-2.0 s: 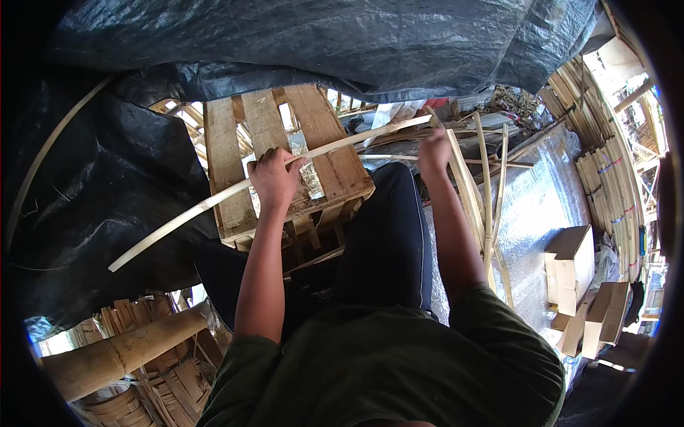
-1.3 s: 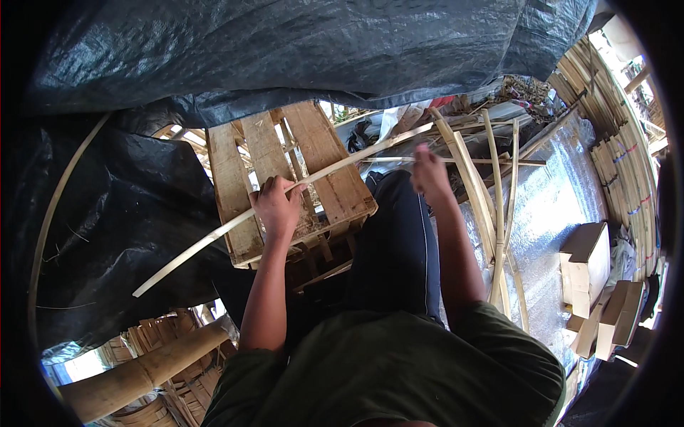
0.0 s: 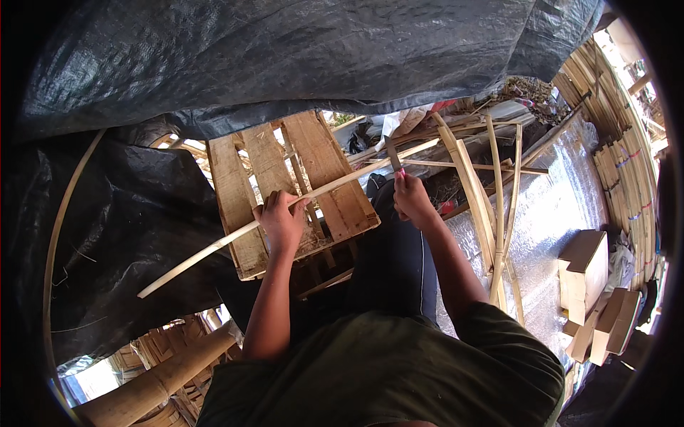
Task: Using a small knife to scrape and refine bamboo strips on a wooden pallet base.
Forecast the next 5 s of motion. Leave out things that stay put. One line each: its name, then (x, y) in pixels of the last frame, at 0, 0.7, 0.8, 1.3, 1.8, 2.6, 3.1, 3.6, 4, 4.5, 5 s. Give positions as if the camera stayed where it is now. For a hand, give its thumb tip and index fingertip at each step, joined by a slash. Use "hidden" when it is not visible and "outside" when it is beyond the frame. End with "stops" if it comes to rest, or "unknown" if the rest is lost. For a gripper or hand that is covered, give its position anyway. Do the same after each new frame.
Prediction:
small knife with pink handle: (397, 163) (456, 156) (396, 167) (396, 165) (409, 166) (394, 166) (391, 167) (388, 167) (418, 164) (408, 151) (404, 202)
right hand: (401, 168)/(404, 187) (443, 156)/(432, 174) (394, 173)/(396, 196) (405, 169)/(400, 188) (408, 166)/(403, 184) (405, 168)/(404, 182) (388, 175)/(390, 193) (401, 166)/(400, 183) (421, 161)/(410, 179) (397, 155)/(398, 175) (414, 200)/(407, 213)

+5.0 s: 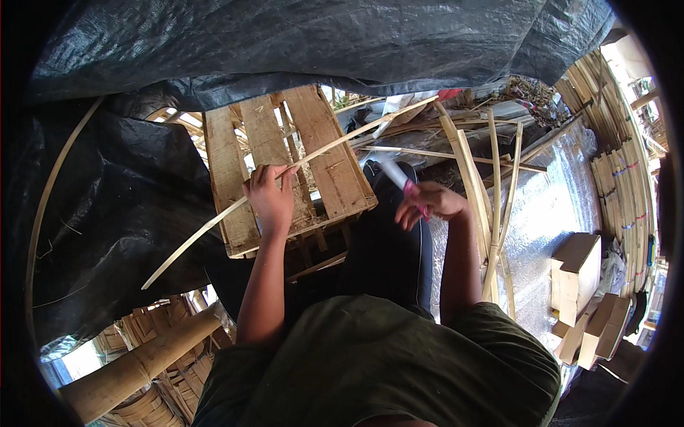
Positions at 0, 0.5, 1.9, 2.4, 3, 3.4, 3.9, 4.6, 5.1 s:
long thin bamboo strip: (291, 169) (287, 169) (293, 177) (288, 184) stops
small knife with pink handle: (404, 184) (409, 198) (403, 137) (416, 123) (407, 136) (381, 140) (387, 137) (383, 139) (393, 140)
left hand: (292, 168)/(283, 172) (288, 167)/(280, 171) (306, 172)/(298, 172) (282, 190)/(274, 185) (295, 187)/(277, 189) stops
right hand: (414, 183)/(406, 195) (418, 209)/(409, 219) (395, 142)/(400, 158) (401, 129)/(409, 144) (411, 141)/(411, 156) (385, 141)/(389, 153) (389, 141)/(392, 154) stops

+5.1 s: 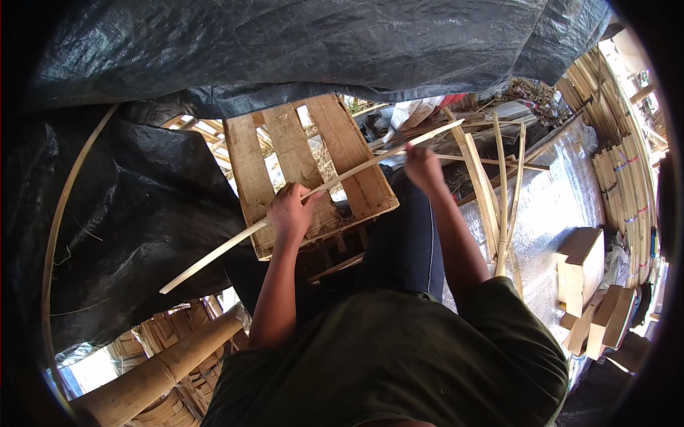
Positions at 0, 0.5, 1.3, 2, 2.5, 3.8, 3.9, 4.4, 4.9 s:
long thin bamboo strip: (314, 192) (314, 193) (321, 190) (313, 191) (312, 189) (304, 202) (307, 202) (310, 210) (293, 211)
small knife with pink handle: (407, 145) (418, 141) (411, 149) (412, 140) (375, 150) (428, 129) (437, 128) (412, 150) (419, 135)
left hand: (321, 192)/(303, 195) (320, 193)/(302, 197) (322, 192)/(305, 195) (320, 191)/(303, 193) (320, 190)/(304, 192) (281, 215)/(279, 211) (285, 215)/(283, 211) (325, 201)/(317, 184) (319, 194)/(315, 193)
right hand: (405, 145)/(411, 157) (422, 144)/(423, 157) (417, 146)/(417, 160) (407, 144)/(410, 159) (382, 152)/(391, 162) (418, 134)/(422, 150) (421, 134)/(426, 147) (392, 163)/(396, 171) (421, 138)/(421, 151)

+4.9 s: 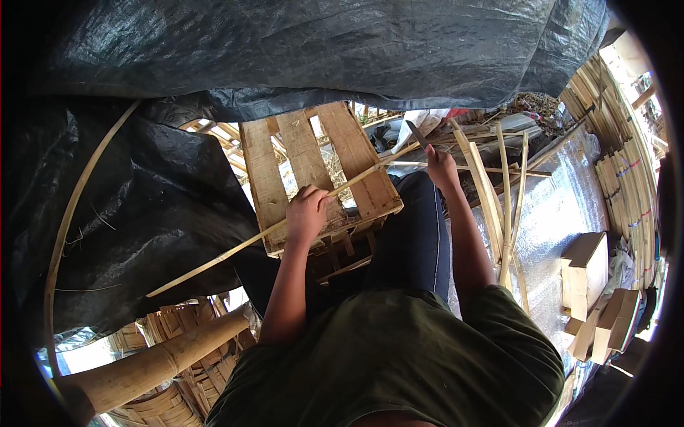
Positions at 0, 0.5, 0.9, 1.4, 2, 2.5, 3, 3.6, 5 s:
small knife with pink handle: (423, 142) (415, 140) (399, 151) (402, 152) (401, 161) (401, 160) (416, 165) (392, 165) (385, 176)
right hand: (426, 145)/(426, 157) (412, 148)/(414, 161) (408, 150)/(411, 164) (408, 151)/(413, 167) (406, 154)/(412, 172) (410, 160)/(417, 180) (414, 166)/(427, 180) (399, 169)/(404, 185) (392, 178)/(395, 198)

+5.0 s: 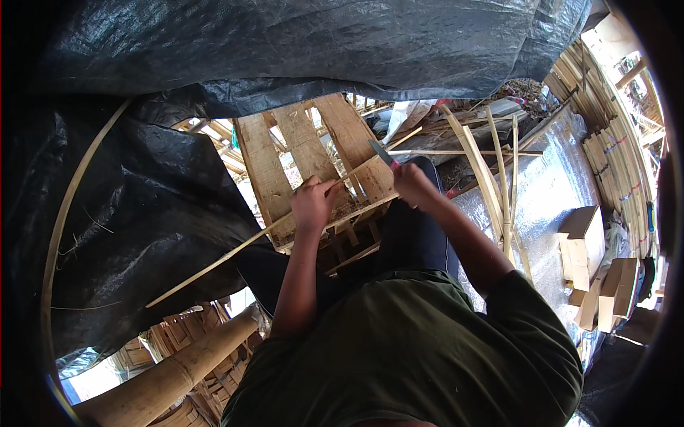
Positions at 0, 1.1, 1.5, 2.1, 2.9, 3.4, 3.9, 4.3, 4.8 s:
small knife with pink handle: (389, 161) (392, 166) (411, 154) (387, 160) (406, 154) (395, 165) (386, 168) (409, 150) (405, 158)
right hand: (396, 162)/(400, 182) (395, 168)/(400, 189) (399, 184)/(397, 180) (393, 162)/(396, 179) (397, 164)/(397, 181) (394, 169)/(394, 186) (398, 170)/(399, 186) (396, 169)/(395, 186) (398, 162)/(396, 183)

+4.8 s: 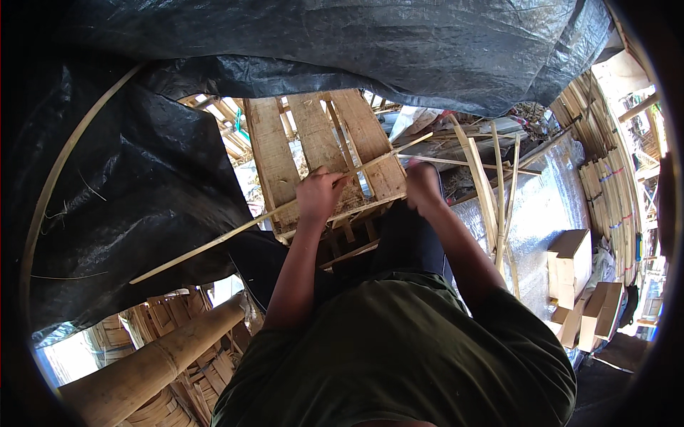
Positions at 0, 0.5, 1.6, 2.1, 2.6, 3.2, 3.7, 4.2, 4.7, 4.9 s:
long thin bamboo strip: (303, 196) (302, 196) (301, 199) (300, 199) (296, 200) (300, 200) (302, 198) (304, 195) (315, 185) (310, 187)
small knife with pink handle: (413, 160) (390, 160) (399, 159) (402, 158) (409, 150) (386, 169) (375, 168) (393, 176) (432, 147) (422, 148)
left hand: (347, 179)/(340, 178) (346, 181)/(340, 176) (344, 180)/(338, 178) (346, 179)/(339, 178) (348, 179)/(341, 177) (347, 180)/(340, 180) (347, 180)/(340, 177) (344, 176)/(337, 175) (340, 171)/(333, 170) (336, 171)/(329, 170)
right hand: (405, 164)/(400, 183) (397, 162)/(397, 179) (401, 160)/(401, 177) (404, 161)/(399, 177) (392, 173)/(391, 184) (395, 172)/(395, 186) (386, 173)/(384, 186) (408, 183)/(411, 184) (432, 155)/(436, 160) (433, 157)/(432, 167)

